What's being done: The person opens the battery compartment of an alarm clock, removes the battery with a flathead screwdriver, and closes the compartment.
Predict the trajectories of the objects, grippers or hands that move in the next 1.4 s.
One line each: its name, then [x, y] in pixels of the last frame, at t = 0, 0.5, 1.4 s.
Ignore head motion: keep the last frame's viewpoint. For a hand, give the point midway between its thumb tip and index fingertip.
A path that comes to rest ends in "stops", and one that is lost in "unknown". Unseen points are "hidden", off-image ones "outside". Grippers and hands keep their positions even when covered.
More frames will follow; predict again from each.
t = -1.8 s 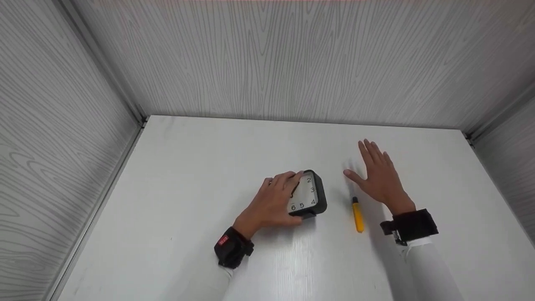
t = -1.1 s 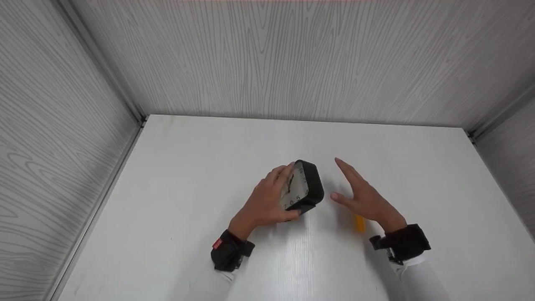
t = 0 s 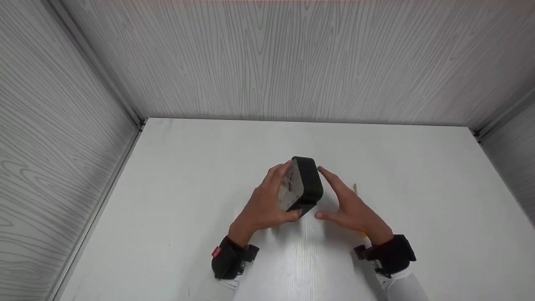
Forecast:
right hand: [314, 188] [307, 195] [305, 195]

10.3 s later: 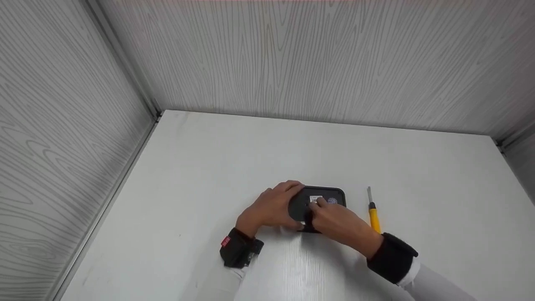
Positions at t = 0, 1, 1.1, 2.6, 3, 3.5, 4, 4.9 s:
small black battery cover: [310, 213] [311, 213] [311, 212] [324, 207] [349, 198] [377, 196] [397, 202] [399, 208]
right hand: [315, 213] [316, 214] [315, 213] [327, 206] [350, 198] [380, 198] [398, 203] [400, 209]

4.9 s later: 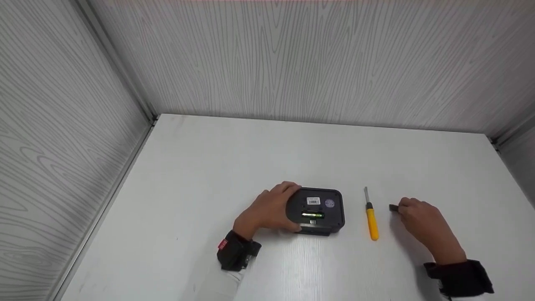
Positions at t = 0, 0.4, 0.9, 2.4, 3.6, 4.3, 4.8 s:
yellow-handled flathead screwdriver: [370, 213] [370, 213] [370, 213] [375, 199] [348, 210] [341, 210] [337, 208]
right hand: [397, 209] [390, 207] [365, 208] [373, 200] [347, 210] [341, 208] [334, 206]

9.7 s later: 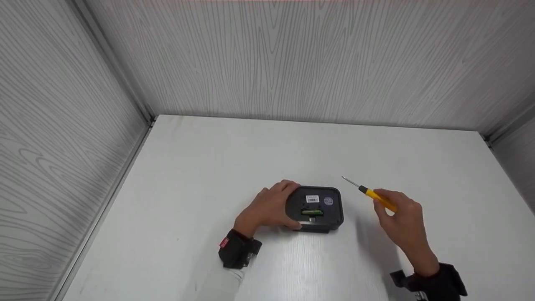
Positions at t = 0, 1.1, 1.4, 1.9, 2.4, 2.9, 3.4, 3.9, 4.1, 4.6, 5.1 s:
yellow-handled flathead screwdriver: [370, 194] [382, 205] [382, 207] [381, 211] [377, 216] [377, 217] [384, 224] stops
left hand: [297, 201] [298, 201] [298, 201] [297, 201] [298, 201] [298, 201] [298, 201] [300, 201] [301, 202] [307, 202] [316, 207]
right hand: [371, 193] [380, 203] [381, 204] [382, 207] [377, 214] [375, 216] [374, 196] [356, 180] [353, 181] [355, 181] [339, 197]

